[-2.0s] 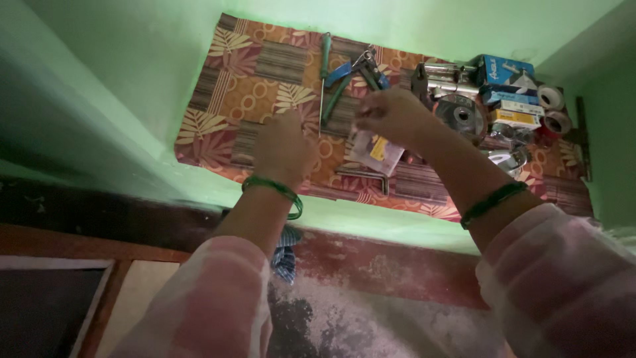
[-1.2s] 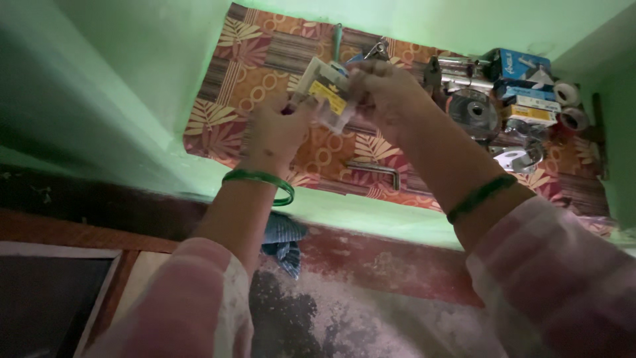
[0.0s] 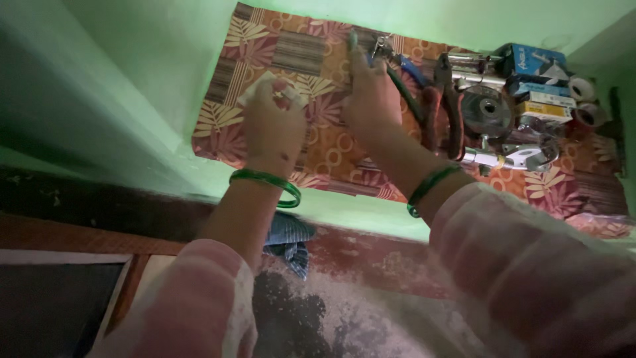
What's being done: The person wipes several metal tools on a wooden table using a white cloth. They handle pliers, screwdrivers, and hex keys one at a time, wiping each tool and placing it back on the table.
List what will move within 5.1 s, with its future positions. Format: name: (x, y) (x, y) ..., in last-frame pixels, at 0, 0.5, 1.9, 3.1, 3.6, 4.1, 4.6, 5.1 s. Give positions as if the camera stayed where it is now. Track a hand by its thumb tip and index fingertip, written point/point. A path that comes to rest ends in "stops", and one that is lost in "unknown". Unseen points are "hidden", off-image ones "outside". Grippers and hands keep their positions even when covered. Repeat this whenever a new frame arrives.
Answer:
green-handled screwdriver with bent tip: (355, 58) (362, 72) (308, 101) (288, 102) (296, 92) (298, 105) (292, 107) (306, 115)
green-handled pliers: (392, 78) (400, 94) (327, 90) (318, 104) (317, 96) (318, 99) (318, 99) (330, 107)
bunch of metal hex keys: (376, 194) (376, 194) (376, 194) (376, 194) (376, 194) (382, 162) (382, 149) (382, 136)
blue-handled wire cutters: (390, 56) (386, 59) (466, 79) stops
left hand: (293, 96)/(285, 86) (309, 108)/(312, 105) (314, 78)/(314, 97) (291, 91)/(302, 112) (292, 82)/(306, 101) (296, 84)/(308, 104) (296, 91)/(312, 104) (310, 101)/(318, 116)
right hand: (358, 101)/(355, 52) (354, 89)/(378, 68) (341, 130)/(329, 109) (349, 121)/(340, 109) (394, 177)/(387, 152) (382, 152)/(384, 139) (394, 151)/(389, 124) (378, 107)/(380, 89)

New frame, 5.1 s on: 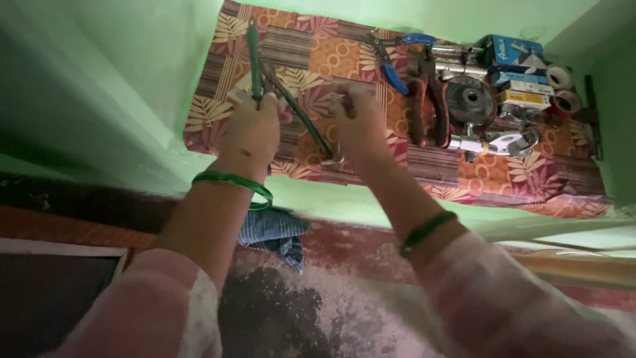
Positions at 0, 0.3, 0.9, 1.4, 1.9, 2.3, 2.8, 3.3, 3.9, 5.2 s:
small clear plastic box with yellow label: (256, 95) (256, 95) (256, 95) (256, 95) (256, 95) (256, 95) (268, 97) (271, 128) (240, 222) hidden
green-handled screwdriver with bent tip: (257, 98) (250, 112) (240, 118) (235, 112) (265, 115) (249, 103) (235, 93) (225, 106) (198, 160) outside
green-handled pliers: (290, 103) (279, 113) (274, 119) (271, 118) (293, 127) (263, 124) (254, 101) (247, 115) (222, 164) outside
bunch of metal hex keys: (341, 129) (315, 114) (328, 135) (336, 147) (303, 107) hidden hidden hidden hidden hidden
left hand: (270, 97)/(280, 112) (260, 109)/(271, 123) (256, 118)/(266, 128) (255, 110)/(265, 118) (289, 105)/(290, 115) (261, 107)/(258, 121) (251, 90)/(244, 103) (243, 100)/(239, 113) (217, 160)/(226, 164) outside
right hand: (334, 102)/(335, 86) (313, 117)/(310, 97) (312, 131)/(300, 99) (339, 111)/(342, 88) (301, 80)/(314, 48) (306, 107)/(307, 81) (271, 125)/(275, 84) (268, 152)/(286, 79) (256, 201)/(287, 112) outside/(167, 334)

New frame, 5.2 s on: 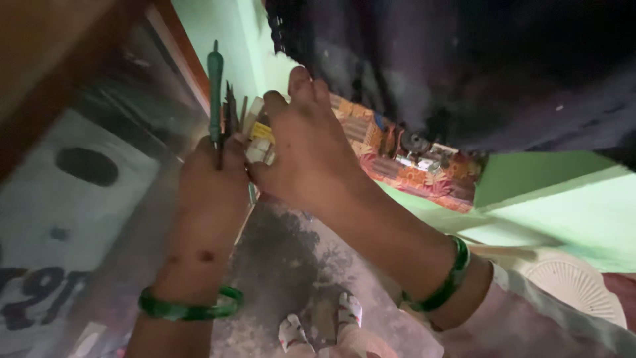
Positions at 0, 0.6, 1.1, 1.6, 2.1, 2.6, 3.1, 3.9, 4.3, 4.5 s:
small clear plastic box with yellow label: (261, 134) (272, 55) hidden hidden hidden hidden hidden outside outside outside
green-handled screwdriver with bent tip: (216, 138) (218, 67) hidden hidden hidden outside hidden hidden hidden hidden
green-handled pliers: (233, 124) (236, 38) hidden hidden hidden hidden hidden hidden hidden hidden
bunch of metal hex keys: (243, 117) (265, 58) outside hidden hidden hidden hidden hidden hidden outside
left hand: (235, 137)/(235, 149) (249, 79)/(245, 101) outside unknown
right hand: (259, 160)/(272, 111) (271, 115)/(292, 44) outside unknown

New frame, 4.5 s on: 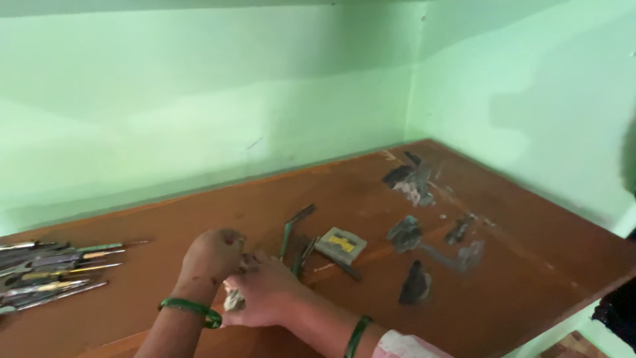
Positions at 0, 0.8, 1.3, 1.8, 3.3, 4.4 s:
green-handled screwdriver with bent tip: (284, 251) (284, 251) (287, 241) (232, 213) (91, 242) (59, 244)
white and pale green cloth: (235, 296) (311, 237) (303, 245) (264, 251) (166, 241) (152, 253)
left hand: (239, 241)/(238, 237) (277, 246)/(279, 244) (294, 253)/(289, 246) (247, 218)/(250, 221) (146, 232)/(147, 230) (132, 239)/(139, 244)
right hand: (224, 323)/(234, 284) (302, 226)/(307, 210) (300, 246)/(300, 239) (252, 231)/(250, 227) (162, 248)/(162, 242) (151, 255)/(156, 259)

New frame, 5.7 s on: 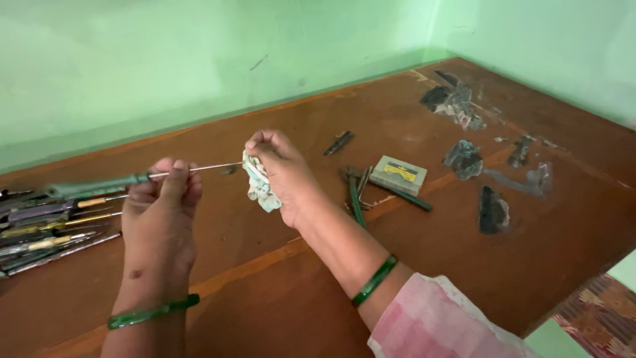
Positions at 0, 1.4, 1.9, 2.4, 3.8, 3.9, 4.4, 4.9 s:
green-handled screwdriver with bent tip: (147, 177) (169, 163) (149, 156) (168, 152) (230, 172) (228, 170) (203, 144) (151, 167)
white and pale green cloth: (260, 183) (216, 190) (215, 202) (225, 219) (252, 174) (261, 170) (250, 176) (242, 216)
left hand: (179, 165)/(174, 164) (175, 155)/(175, 164) (154, 152)/(164, 147) (175, 155)/(181, 154) (219, 177)/(220, 175) (220, 179)/(219, 179) (178, 154)/(171, 170) (153, 163)/(161, 169)
right hand: (252, 146)/(251, 145) (223, 191)/(220, 175) (215, 193)/(214, 189) (213, 198)/(209, 197) (265, 140)/(249, 151) (270, 132)/(258, 144) (255, 140)/(254, 132) (228, 195)/(220, 177)

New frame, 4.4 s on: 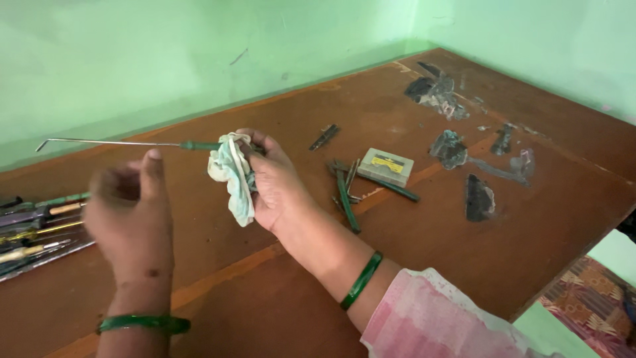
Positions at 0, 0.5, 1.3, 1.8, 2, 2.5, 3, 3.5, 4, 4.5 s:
green-handled screwdriver with bent tip: (183, 145) (129, 171) (167, 166) (170, 164) (174, 174) (165, 169) (169, 170) (171, 175) (144, 175) (142, 167)
white and pale green cloth: (234, 176) (228, 218) (198, 224) (201, 213) (205, 228) (203, 212) (198, 229) (205, 232) (202, 233) (189, 226)
left hand: (157, 156)/(150, 173) (130, 167)/(139, 172) (160, 169)/(172, 160) (167, 169)/(171, 151) (180, 170)/(189, 179) (164, 168)/(175, 157) (169, 166)/(185, 183) (175, 164)/(193, 176) (144, 167)/(163, 171) (137, 164)/(162, 161)
right hand: (237, 139)/(237, 130) (212, 196)/(204, 178) (194, 192)/(179, 197) (199, 180)/(188, 200) (195, 188)/(205, 196) (196, 172)/(184, 194) (190, 184)/(198, 204) (191, 188)/(207, 198) (182, 201)/(198, 195) (188, 182)/(176, 208)

